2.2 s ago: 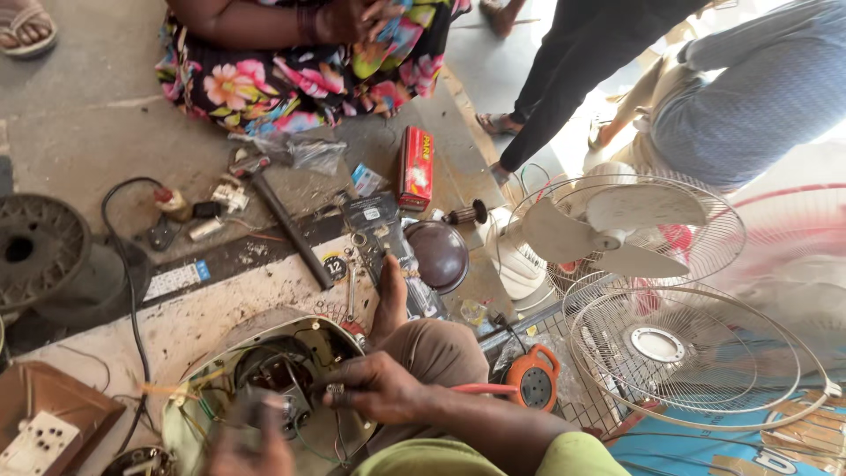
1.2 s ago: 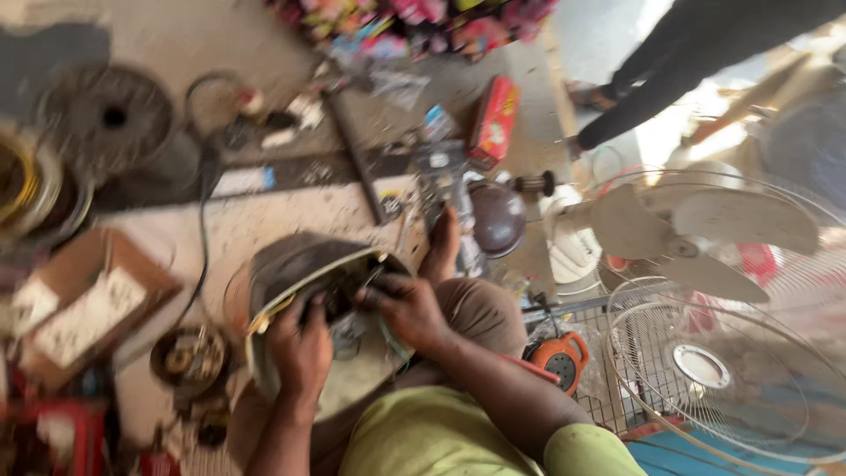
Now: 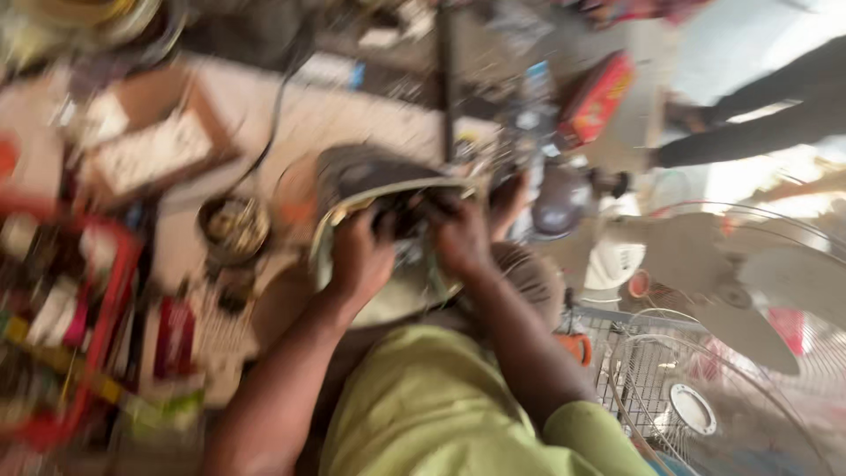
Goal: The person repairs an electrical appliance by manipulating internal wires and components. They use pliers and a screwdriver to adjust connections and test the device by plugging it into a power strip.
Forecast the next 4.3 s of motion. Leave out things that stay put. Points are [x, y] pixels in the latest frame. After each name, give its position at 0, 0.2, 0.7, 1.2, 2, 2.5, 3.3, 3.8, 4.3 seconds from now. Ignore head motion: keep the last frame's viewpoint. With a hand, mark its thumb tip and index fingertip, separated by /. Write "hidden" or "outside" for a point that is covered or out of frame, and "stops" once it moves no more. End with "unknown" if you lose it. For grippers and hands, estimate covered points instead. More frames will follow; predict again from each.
left hand: [388, 217]/[386, 205] [390, 213]/[394, 206] [390, 215]/[393, 207] [394, 215]/[396, 207] [384, 199]/[382, 183] [378, 201]/[368, 182] [388, 210]/[393, 205] [391, 211]/[393, 204] [391, 213]/[400, 205]
right hand: [418, 205]/[413, 201] [419, 203]/[413, 199] [414, 199]/[409, 195] [422, 201]/[417, 193] [403, 193]/[396, 183] [391, 194]/[386, 182] [420, 208]/[404, 182] [416, 191]/[413, 182] [424, 203]/[416, 195]

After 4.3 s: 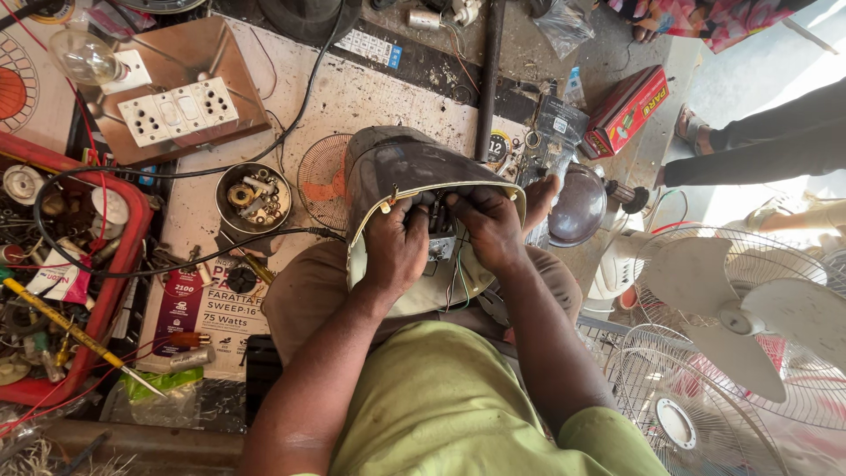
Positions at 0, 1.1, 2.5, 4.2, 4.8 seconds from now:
grey and cream mixer grinder housing with motor: [430, 218] [430, 221] [429, 217] [413, 192] [400, 215]
right hand: [452, 200]/[444, 191] [447, 208]/[442, 204] [444, 211]/[433, 200] [389, 203]/[390, 190] [421, 220]/[415, 213]

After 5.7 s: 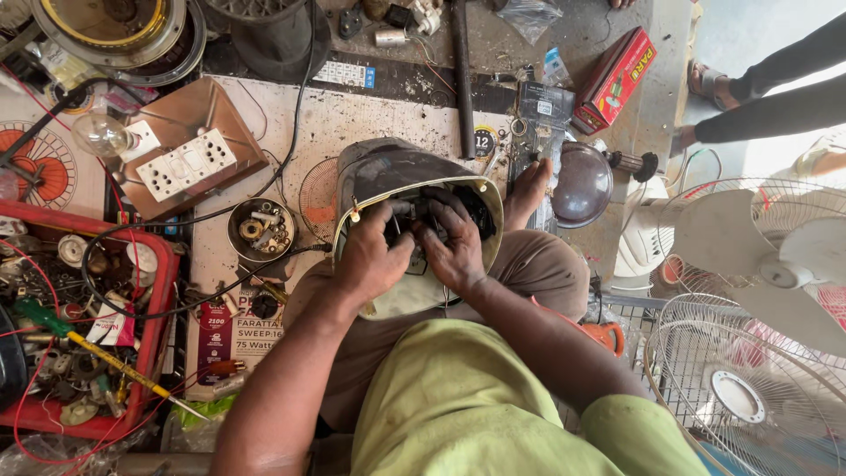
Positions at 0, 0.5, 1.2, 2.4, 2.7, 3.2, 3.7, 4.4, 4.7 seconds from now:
grey and cream mixer grinder housing with motor: [412, 225] [414, 224] [412, 221] [414, 223] [419, 224] [427, 228] [406, 177] [398, 178] [393, 176]
left hand: [409, 236]/[406, 210] [412, 220]/[404, 204] [406, 199]/[386, 187] [407, 185]/[388, 161] [413, 185]/[397, 167] [414, 236]/[403, 212] [338, 215]/[312, 170] [320, 189]/[299, 147] [315, 183]/[305, 160]
right hand: [422, 227]/[422, 205] [428, 226]/[422, 203] [427, 225]/[417, 204] [466, 242]/[460, 229] [457, 243]/[454, 224] [499, 178]/[511, 145] [489, 148]/[495, 163] [397, 57]/[407, 45] [508, 114]/[514, 98]

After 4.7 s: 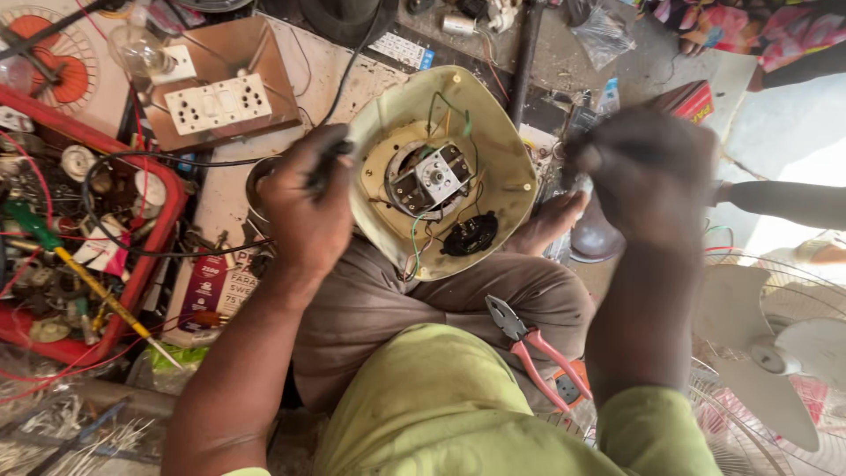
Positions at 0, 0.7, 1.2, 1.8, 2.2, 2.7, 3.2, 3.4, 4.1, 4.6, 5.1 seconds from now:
grey and cream mixer grinder housing with motor: [436, 175] [436, 175] [436, 175] [436, 175] [436, 175] [431, 180] [510, 189] [518, 172] [518, 156] [499, 188] [511, 190]
yellow, red and green motor wires: [447, 126] [429, 135] [385, 129] [404, 111] [397, 126] [494, 171] [574, 221] [575, 241] [581, 241] [591, 221] [583, 213]
left hand: [349, 161]/[345, 134] [358, 148]/[360, 128] [268, 138]/[258, 112] [342, 104]/[331, 78] [359, 161]/[355, 133] [363, 171]/[329, 126] [501, 184]/[546, 135] [534, 175]/[575, 137] [536, 180]/[570, 152] [526, 184]/[569, 141] [522, 179]/[559, 146]
right hand: [574, 145]/[584, 130] [588, 107]/[594, 101] [638, 95]/[659, 76] [439, 122]/[432, 108] [463, 80]/[452, 100] [534, 266]/[519, 245] [585, 337]/[578, 320] [592, 337]/[589, 323] [526, 303]/[525, 294] [520, 282]/[521, 274] [509, 280]/[509, 267]

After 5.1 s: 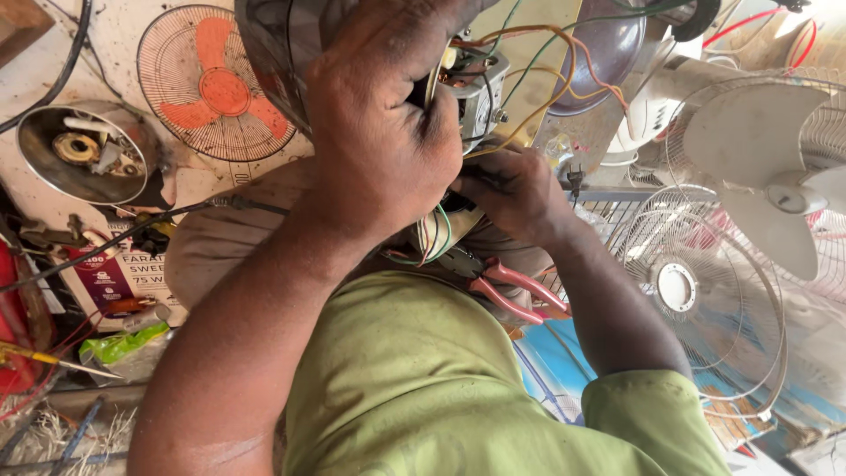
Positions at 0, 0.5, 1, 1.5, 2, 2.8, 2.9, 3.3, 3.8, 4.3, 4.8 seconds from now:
grey and cream mixer grinder housing with motor: [423, 79] [432, 89] [433, 91] [425, 93] [419, 93] [426, 94] [426, 96] [429, 96] [424, 97] [353, 78] [325, 82]
yellow, red and green motor wires: [555, 66] [554, 77] [558, 87] [555, 92] [536, 110] [530, 118] [532, 118] [534, 102] [589, 234] stops
left hand: [423, 79]/[470, 9] [415, 70]/[452, 12] [379, 61]/outside [383, 60]/outside [397, 53]/[429, 48] [413, 47]/[416, 76] [406, 52]/[407, 79] [399, 62]/[440, 1] [351, 56]/outside [219, 51]/outside [165, 76]/outside
right hand: [458, 188]/[456, 170] [450, 183]/[445, 166] [612, 114]/[640, 73] [532, 156]/[523, 138] [458, 158]/[459, 149] [452, 157]/[457, 145] [452, 158]/[455, 144] [447, 157]/[444, 140] [665, 42]/[649, 17] outside unknown

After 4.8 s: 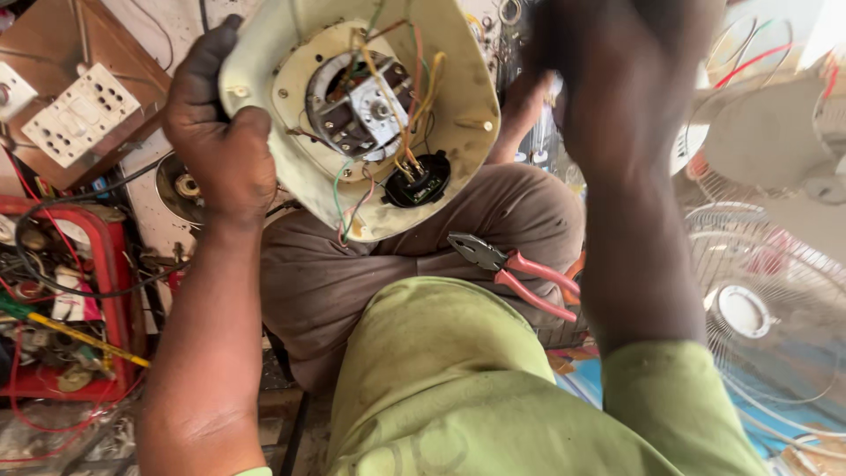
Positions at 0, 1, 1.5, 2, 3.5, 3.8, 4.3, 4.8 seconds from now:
grey and cream mixer grinder housing with motor: [364, 108] [401, 130] [400, 128] [399, 125] [414, 134] [315, 100] [303, 78] [289, 80]
yellow, red and green motor wires: [423, 79] [506, 101] [509, 98] [501, 98] [369, 41] stops
left hand: [252, 106]/[227, 30] [380, 81]/[401, 39] [379, 76]/[400, 33] [372, 74]/[398, 35] [358, 72]/[377, 24] [224, 72]/[222, 53] [245, 56]/[196, 4] [255, 243]/[247, 251]

